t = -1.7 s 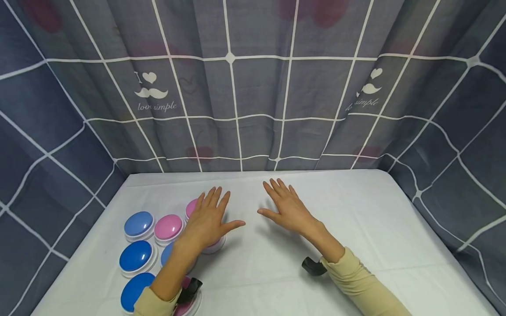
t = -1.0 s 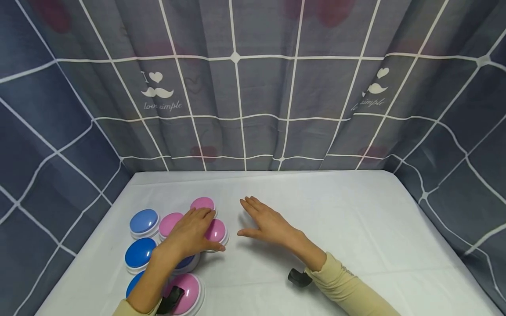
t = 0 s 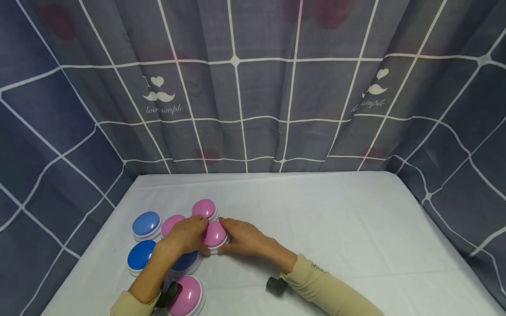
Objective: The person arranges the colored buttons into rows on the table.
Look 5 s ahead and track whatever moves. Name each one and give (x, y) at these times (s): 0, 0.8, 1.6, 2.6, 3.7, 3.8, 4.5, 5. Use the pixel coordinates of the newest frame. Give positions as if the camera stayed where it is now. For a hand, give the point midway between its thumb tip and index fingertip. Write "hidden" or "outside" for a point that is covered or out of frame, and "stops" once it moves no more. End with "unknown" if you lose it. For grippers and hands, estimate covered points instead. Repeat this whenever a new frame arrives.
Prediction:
pink button with white base: (214, 235) (227, 227) (247, 201) stops
left hand: (206, 244) (217, 236) (238, 207) (236, 206) (202, 206) (198, 210) (195, 217) (196, 213)
right hand: (215, 237) (226, 231) (247, 203) (245, 203) (216, 207) (212, 209) (206, 212) (205, 210)

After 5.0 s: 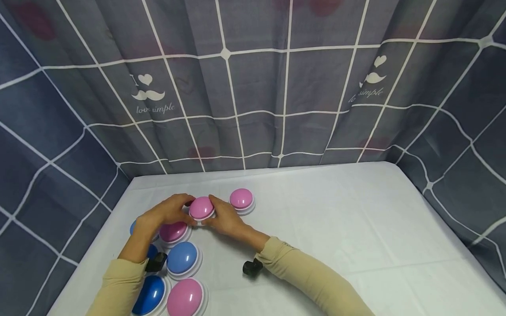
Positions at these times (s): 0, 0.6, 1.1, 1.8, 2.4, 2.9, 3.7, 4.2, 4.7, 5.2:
pink button with white base: (202, 209) (234, 188) (265, 186) (270, 196) stops
left hand: (193, 214) (225, 194) (257, 193) (262, 204) (261, 204) (254, 195) (198, 249) (177, 294) (175, 308) (175, 313)
right hand: (202, 210) (235, 189) (267, 187) (272, 198) (272, 199) (270, 192) (225, 235) (206, 278) (197, 287) (193, 295)

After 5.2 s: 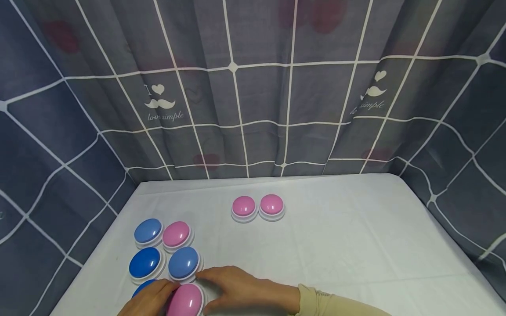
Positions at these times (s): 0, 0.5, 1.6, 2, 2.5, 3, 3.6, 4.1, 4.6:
pink button with white base: (187, 301) (187, 299) (226, 273) (249, 251) (280, 222) (298, 208) (301, 203) stops
left hand: (176, 315) (178, 313) (220, 283) (242, 257) (273, 227) (292, 211) (296, 207) (294, 208) (290, 204)
right hand: (194, 298) (189, 307) (230, 274) (253, 253) (285, 226) (303, 211) (307, 205) stops

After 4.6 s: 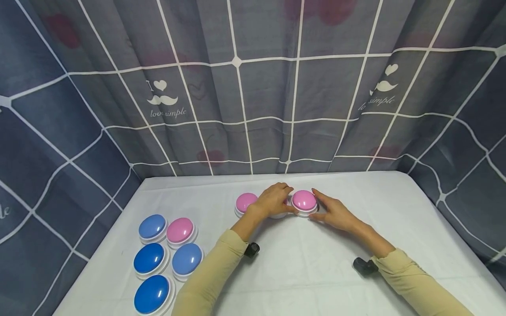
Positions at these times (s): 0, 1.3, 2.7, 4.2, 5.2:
light blue button with white base: (187, 261) (187, 261) (187, 262) (271, 212) (333, 196)
left hand: (294, 202) (203, 242) (179, 270) (265, 216) (327, 198)
right hand: (311, 203) (239, 230) (192, 262) (278, 214) (342, 197)

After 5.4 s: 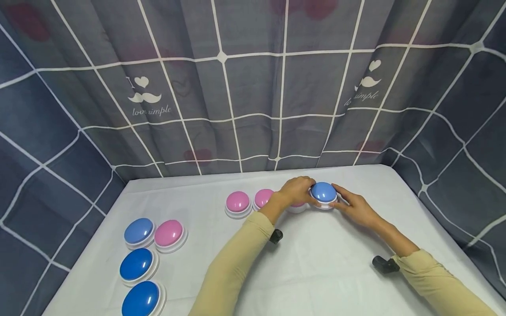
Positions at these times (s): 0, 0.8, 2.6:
left hand: (318, 197) (314, 199) (181, 267)
right hand: (332, 195) (332, 199) (216, 247)

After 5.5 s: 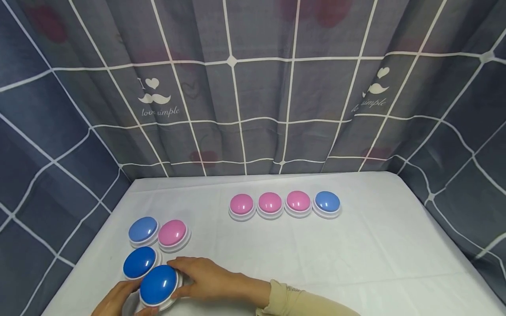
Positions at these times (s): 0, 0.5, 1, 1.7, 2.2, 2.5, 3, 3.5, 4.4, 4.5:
dark blue button with white base: (159, 286) (197, 261) (228, 248) (242, 238) (244, 234) stops
left hand: (148, 301) (190, 271) (219, 258) (233, 245) (236, 240) (237, 239) (229, 237) (180, 242) (133, 273) (131, 275)
right hand: (163, 284) (202, 259) (232, 250) (246, 240) (249, 234) (250, 233) (246, 231) (208, 238) (170, 256) (167, 260)

